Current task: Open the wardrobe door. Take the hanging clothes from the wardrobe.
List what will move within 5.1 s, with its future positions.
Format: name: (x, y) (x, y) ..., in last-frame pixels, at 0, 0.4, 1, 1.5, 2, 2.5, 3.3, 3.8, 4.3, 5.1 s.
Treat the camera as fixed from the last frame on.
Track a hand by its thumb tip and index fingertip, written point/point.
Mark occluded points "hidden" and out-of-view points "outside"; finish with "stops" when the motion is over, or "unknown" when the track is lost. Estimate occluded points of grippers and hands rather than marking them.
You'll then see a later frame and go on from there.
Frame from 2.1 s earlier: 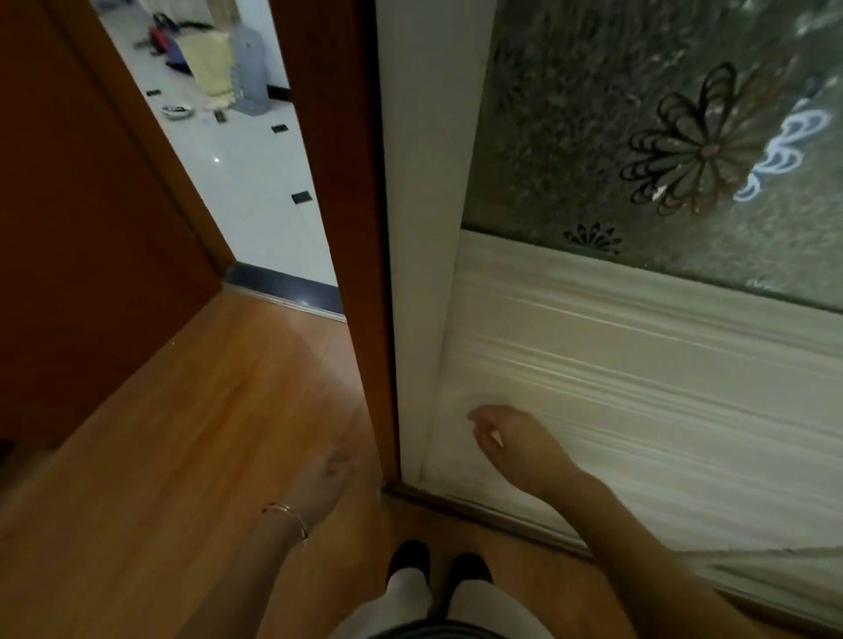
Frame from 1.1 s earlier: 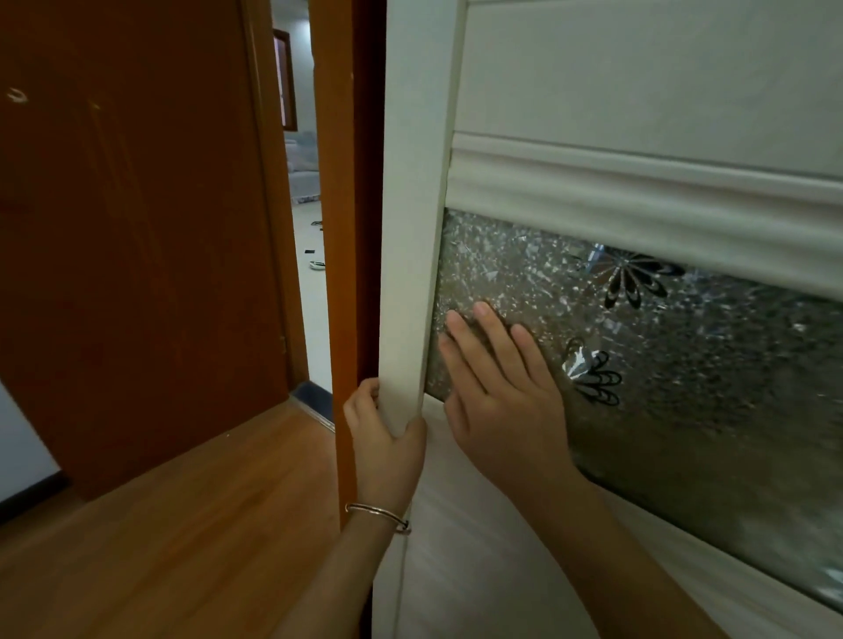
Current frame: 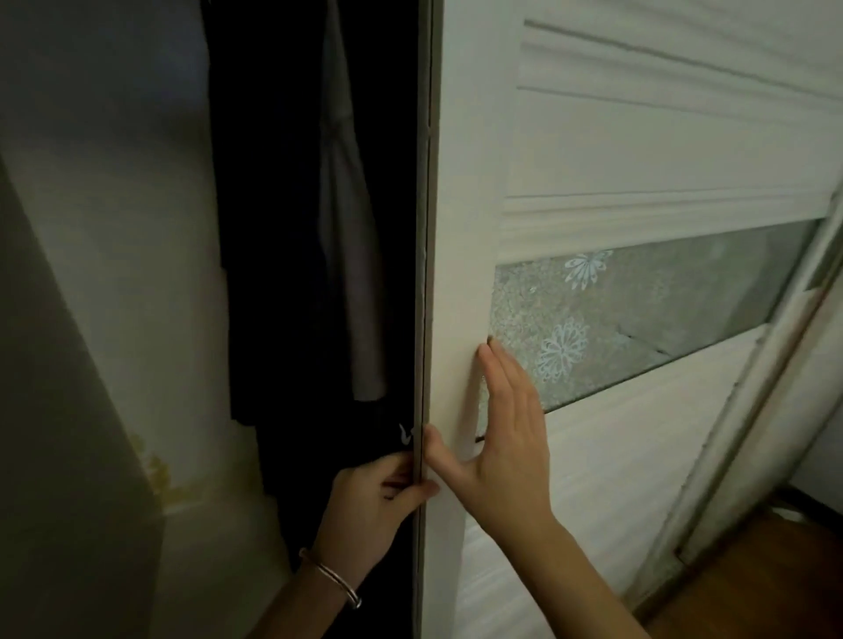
white sliding wardrobe door with glass band: (619, 323) (713, 297) (777, 275) (786, 271) hidden hidden hidden hidden hidden hidden
black trousers and black shirt on hangers: (277, 290) (277, 290) (277, 290) (277, 290) (277, 290) (245, 207) (224, 158) (128, 265) outside hidden
left hand: (434, 488)/(439, 473) (553, 426)/(541, 420) (631, 392)/(612, 386) (593, 402)/(588, 391) (370, 161)/(355, 149) outside outside outside unknown
right hand: (427, 420)/(480, 342) (539, 380)/(593, 308) (620, 346)/(669, 290) (631, 342)/(662, 300) (478, 198)/(458, 185) outside outside outside unknown

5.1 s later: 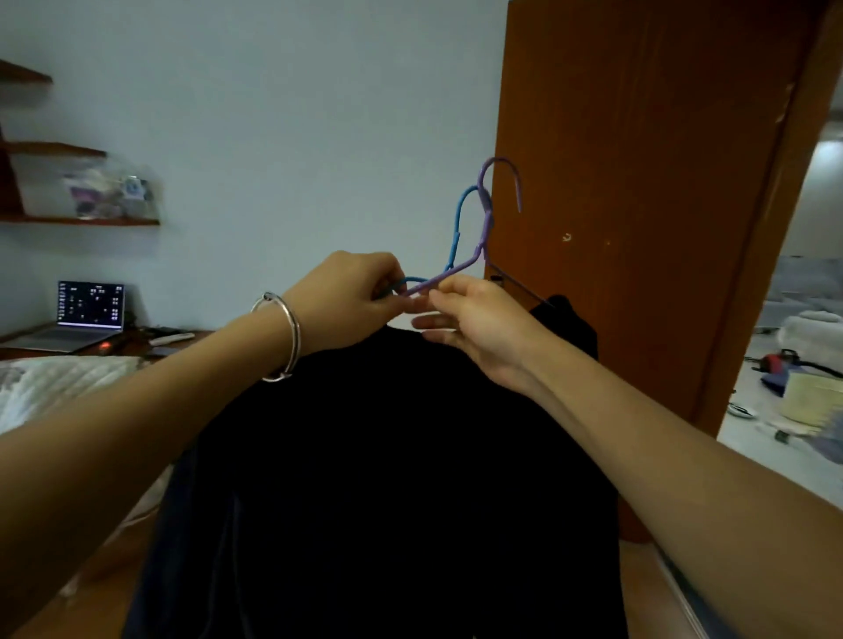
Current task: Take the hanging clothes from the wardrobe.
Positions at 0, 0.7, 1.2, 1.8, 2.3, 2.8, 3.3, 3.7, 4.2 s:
black trousers and black shirt on hangers: (395, 494) (381, 381) (319, 364) (88, 365) outside outside outside hidden hidden
left hand: (415, 287)/(406, 287) (378, 273)/(371, 267) (227, 294)/(205, 284) outside outside outside unknown
right hand: (428, 290)/(403, 295) (414, 275)/(409, 285) (274, 274)/(267, 276) (11, 278)/outside outside outside unknown

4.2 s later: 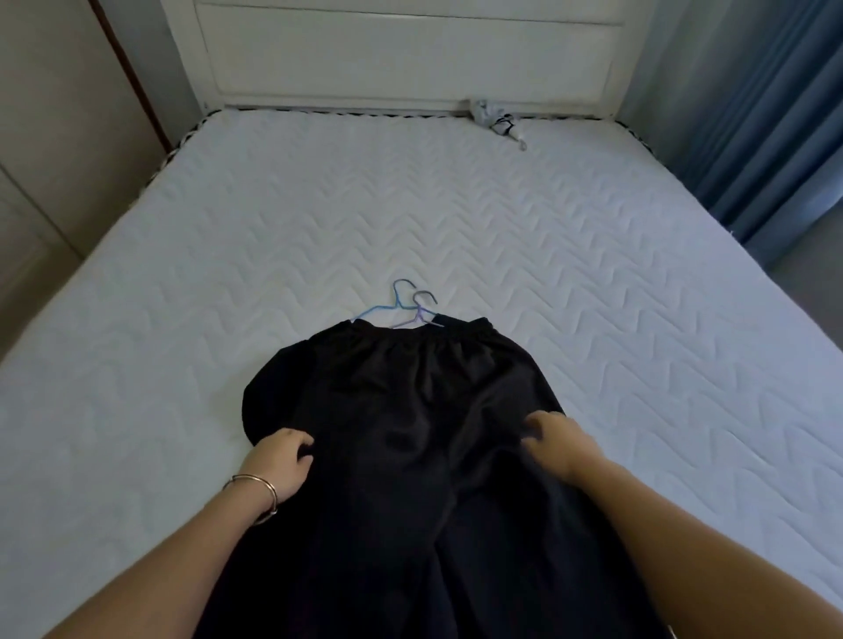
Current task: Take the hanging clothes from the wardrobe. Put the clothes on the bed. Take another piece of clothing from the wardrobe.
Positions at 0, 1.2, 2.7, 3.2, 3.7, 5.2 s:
black trousers and black shirt on hangers: (428, 481) (412, 611) stops

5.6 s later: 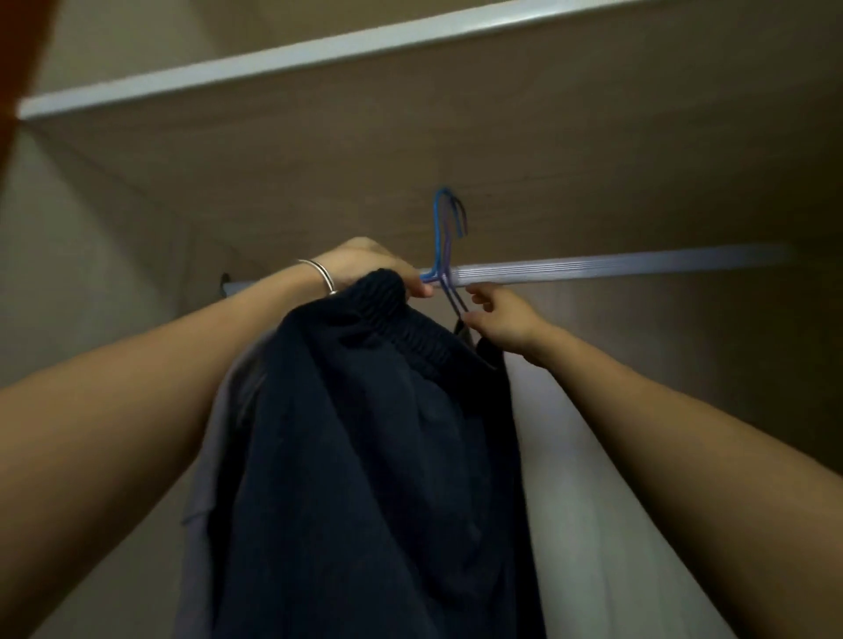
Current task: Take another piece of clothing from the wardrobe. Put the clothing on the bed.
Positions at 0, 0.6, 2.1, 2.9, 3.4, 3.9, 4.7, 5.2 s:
navy shorts on purple hanger: (389, 481) outside hidden hidden hidden hidden hidden hidden
left hand: (437, 290)/(420, 289) outside unknown
right hand: (462, 315)/(465, 292) (180, 528)/(224, 532) unknown

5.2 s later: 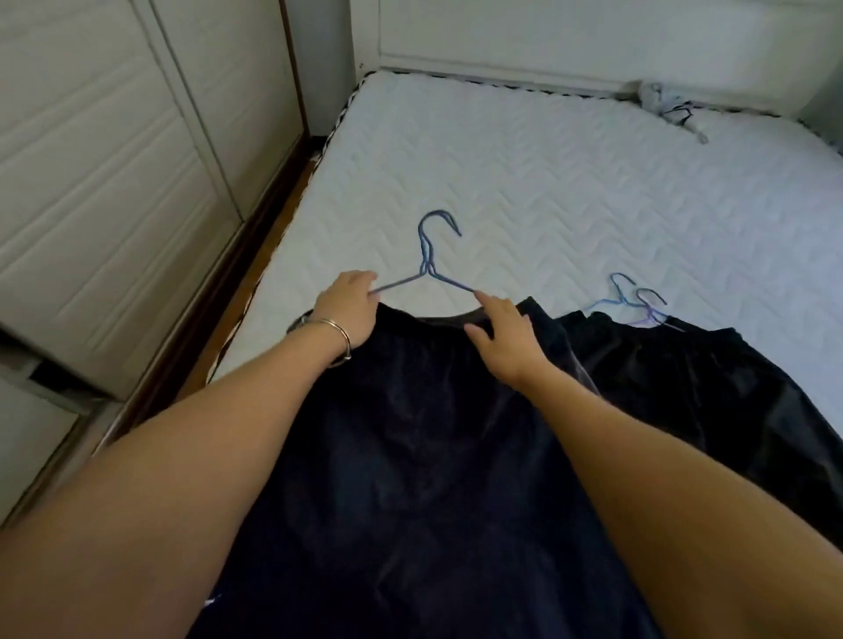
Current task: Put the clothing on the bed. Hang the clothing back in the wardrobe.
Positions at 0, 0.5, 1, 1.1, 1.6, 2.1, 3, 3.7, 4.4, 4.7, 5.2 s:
navy shorts on purple hanger: (421, 487) (412, 446) (397, 428) (401, 431) (406, 467) hidden hidden hidden hidden hidden hidden
gray T-shirt on blue hanger: (454, 320) (255, 409) stops
left hand: (372, 291)/(369, 275) (353, 440)/(339, 431) (354, 456)/(345, 422) (354, 459)/(347, 424) (317, 399)/(312, 369) unknown
right hand: (466, 322)/(477, 292) (451, 389)/(456, 370) (431, 311)/(435, 304) (431, 302)/(434, 295) (424, 286)/(421, 278) unknown

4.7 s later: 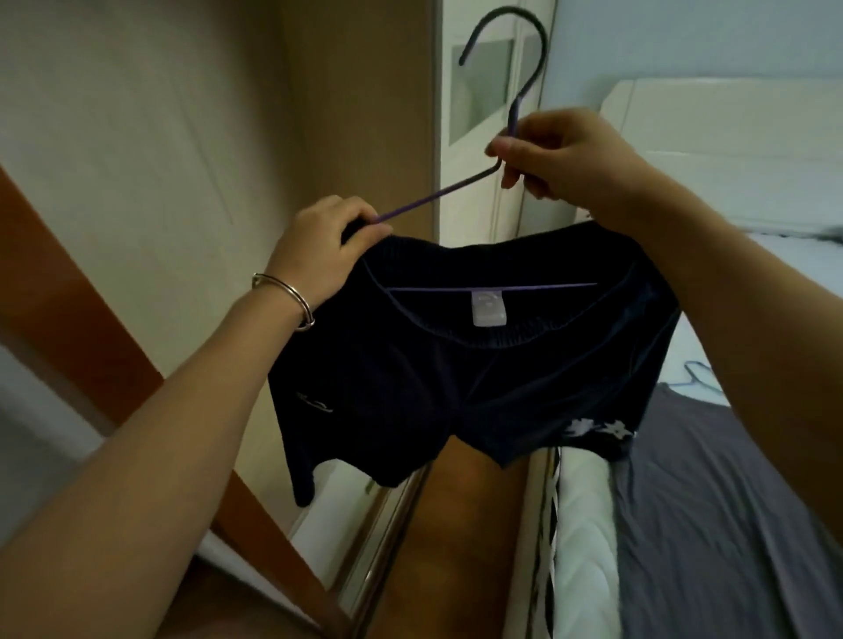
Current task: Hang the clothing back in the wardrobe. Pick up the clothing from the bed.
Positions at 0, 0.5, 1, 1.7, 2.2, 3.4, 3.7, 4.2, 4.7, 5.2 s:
navy shorts on purple hanger: (468, 362) (444, 346) (381, 269) (221, 228) (98, 72) outside outside outside outside (50, 308)
left hand: (383, 218)/(377, 219) (361, 187)/(358, 186) (257, 152)/(254, 159) outside outside outside outside outside (134, 267)/(106, 277) (526, 499)/(523, 504)
right hand: (494, 137)/(484, 150) (472, 164)/(469, 162) (386, 132)/(377, 134) (207, 38)/(206, 45) outside outside outside outside (140, 237)/(114, 246) (413, 418)/(423, 421)

